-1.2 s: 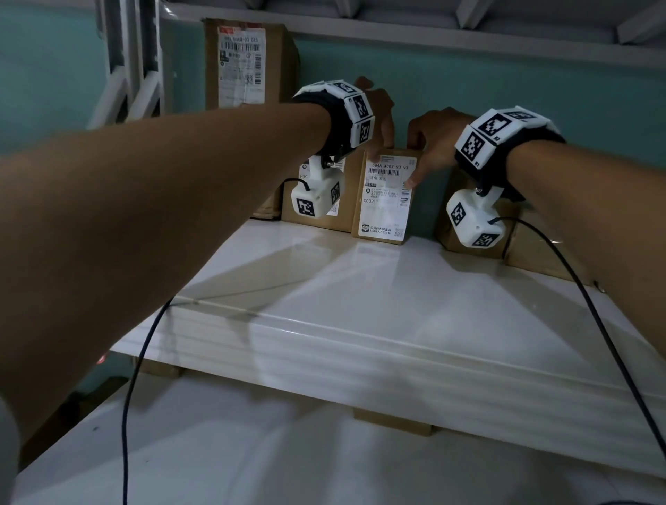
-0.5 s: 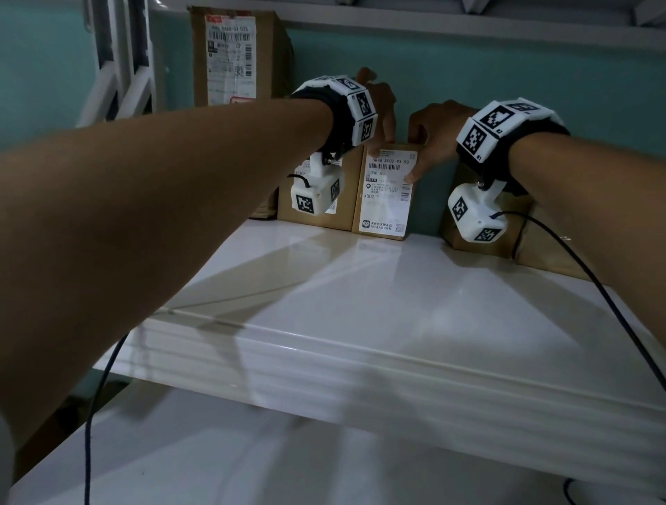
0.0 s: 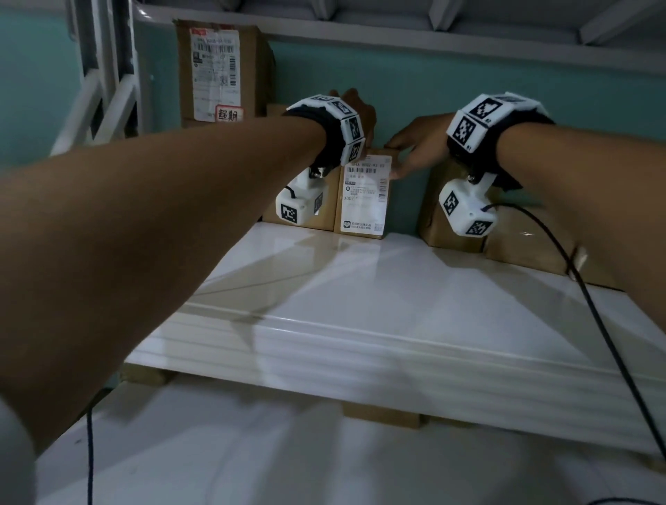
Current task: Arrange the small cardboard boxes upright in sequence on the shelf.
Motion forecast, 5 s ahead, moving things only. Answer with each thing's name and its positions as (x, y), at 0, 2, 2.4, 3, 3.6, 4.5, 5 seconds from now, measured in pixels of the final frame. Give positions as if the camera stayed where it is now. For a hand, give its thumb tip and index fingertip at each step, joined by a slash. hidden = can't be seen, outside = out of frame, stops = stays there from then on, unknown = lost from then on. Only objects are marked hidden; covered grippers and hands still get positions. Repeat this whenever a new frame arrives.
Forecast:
small cardboard box marked 8-1: (447, 211) (496, 219) (481, 215) (459, 188) (487, 195) (509, 160) (507, 145)
left hand: (349, 173)/(359, 155) (527, 179)/(538, 163) (508, 170)/(511, 168) (481, 100)/(463, 106) (454, 133)/(455, 124) (453, 202)/(466, 136) (488, 167)/(479, 89)
right hand: (387, 169)/(391, 146) (593, 243)/(552, 202) (570, 243)/(551, 205) (549, 170)/(536, 155) (467, 185)/(478, 115) (545, 124)/(550, 138) (564, 77)/(544, 130)

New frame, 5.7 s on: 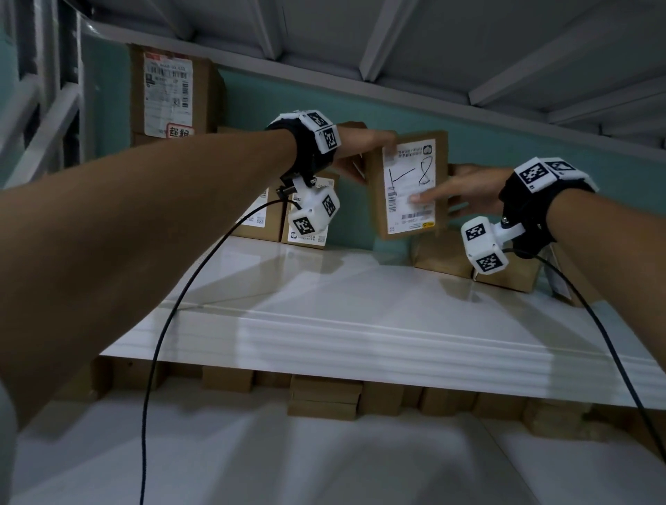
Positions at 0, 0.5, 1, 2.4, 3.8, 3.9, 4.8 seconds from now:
small cardboard box marked 8-1: (409, 185) (403, 198) (414, 221) (375, 224) (362, 216) (360, 216) (378, 229)
left hand: (394, 153)/(388, 163) (386, 178)/(370, 145) (400, 190)/(394, 133) (368, 190)/(362, 180) (348, 192)/(345, 175) (347, 192)/(344, 175) (355, 187)/(344, 168)
right hand: (414, 205)/(409, 198) (420, 199)/(425, 167) (395, 198)/(398, 143) (396, 201)/(389, 181) (372, 210)/(370, 186) (371, 210)/(370, 185) (418, 181)/(418, 163)

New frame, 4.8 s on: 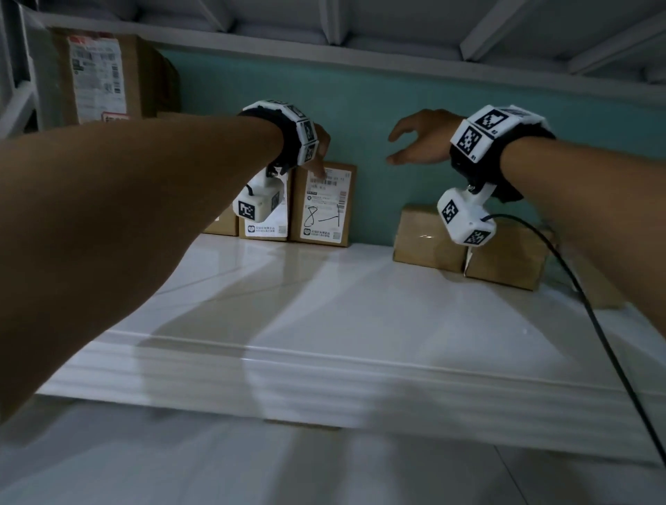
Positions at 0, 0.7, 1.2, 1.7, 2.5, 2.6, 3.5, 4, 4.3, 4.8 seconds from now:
small cardboard box with yellow-cornered label: (429, 237) (429, 237) (433, 225) (439, 210) (438, 172) (449, 178) (434, 166) (412, 187) (395, 217) (391, 216)
left hand: (320, 171)/(309, 149) (488, 202)/(433, 188) unknown
right hand: (387, 157)/(391, 136) (496, 197)/(501, 179) (507, 240)/(504, 212) (514, 234)/(515, 197) (448, 198)/(456, 136) (442, 185)/(454, 134) (439, 151)/(458, 98) (439, 178)/(434, 141) (422, 200)/(421, 169) (414, 204)/(414, 177)

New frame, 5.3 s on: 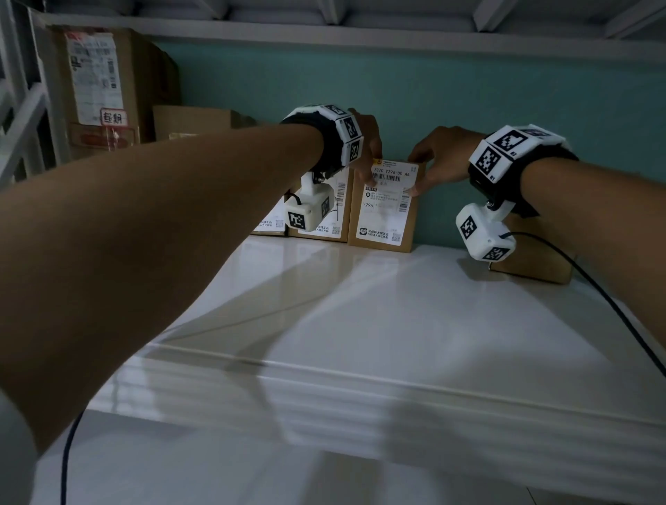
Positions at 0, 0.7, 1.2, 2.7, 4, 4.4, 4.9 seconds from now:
small cardboard box with yellow-cornered label: (385, 205) (385, 203) (399, 221) stops
small taped cardboard box with large white label: (534, 253) (534, 253) (534, 253) (596, 208) (544, 189) (496, 229) (477, 227)
left hand: (381, 177)/(379, 152) (377, 180)/(373, 152) (369, 191)/(363, 156) (624, 141)/(551, 173) (555, 114)/(527, 131) (482, 198)/(480, 179) (474, 190)/(466, 162)
right hand: (405, 193)/(409, 162) (403, 194)/(414, 175) (461, 189)/(476, 140) (642, 247)/(613, 166) (556, 115)/(547, 153) (513, 210)/(505, 186) (494, 208)/(491, 181)

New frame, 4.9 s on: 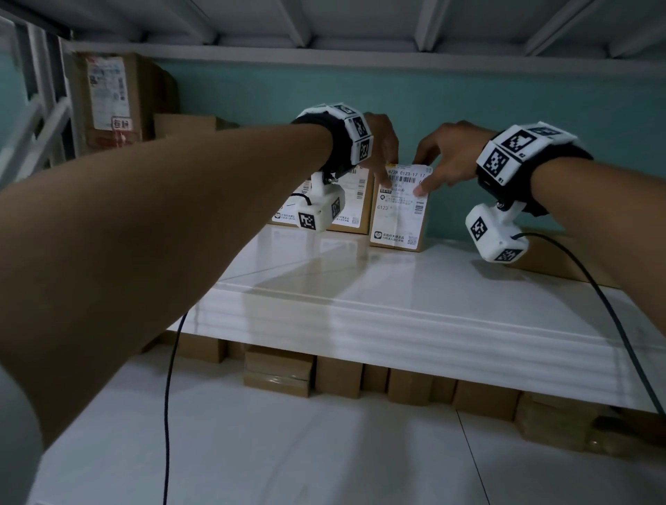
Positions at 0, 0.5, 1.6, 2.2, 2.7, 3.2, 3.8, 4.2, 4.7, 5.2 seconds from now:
long cardboard box with red-marked label: (563, 259) (563, 259) (563, 259) (563, 259) (563, 259) (563, 259) (563, 259) (564, 255) (569, 252) (542, 195)
left hand: (398, 178)/(397, 157) (394, 185)/(391, 164) (388, 184)/(386, 165) (382, 180)/(380, 165) (383, 183)/(380, 163) (461, 172)/(465, 157) (585, 243)/(552, 221) (567, 259)/(556, 228) (574, 260)/(554, 234) (583, 154)/(548, 172)
right hand: (414, 192)/(417, 172) (410, 195)/(413, 177) (405, 194)/(409, 177) (405, 194)/(407, 179) (472, 183)/(477, 178) (554, 192)/(557, 189) (605, 254)/(590, 224) (614, 266)/(592, 236) (623, 269)/(592, 234) (603, 231)/(589, 177)

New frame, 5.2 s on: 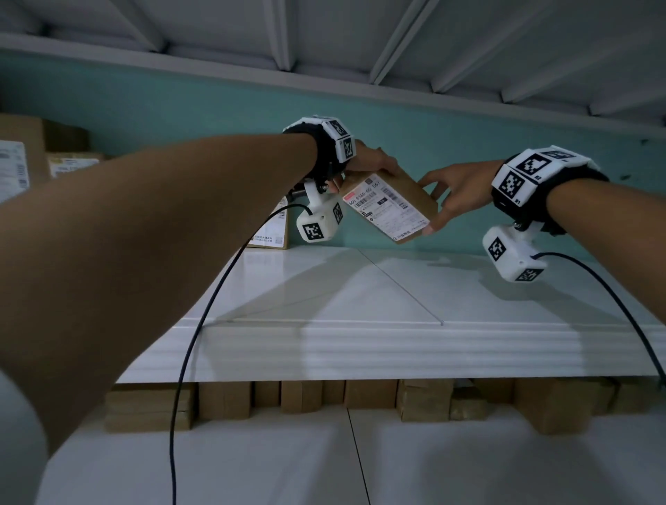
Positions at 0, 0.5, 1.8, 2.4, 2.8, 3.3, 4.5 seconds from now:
long cardboard box with red-marked label: (388, 203) (370, 199) (322, 218) (322, 217) (320, 217) (320, 216) (314, 215)
left hand: (401, 168)/(379, 183) (386, 137)/(366, 167) (322, 190)/(317, 173) (315, 197)/(308, 175) (312, 196)/(306, 175) (315, 199)/(307, 178) (308, 197)/(302, 179)
right hand: (421, 232)/(415, 187) (367, 192)/(371, 151) (334, 209)/(340, 184) (329, 213)/(338, 183) (329, 212)/(338, 184) (329, 213)/(337, 186) (321, 209)/(331, 188)

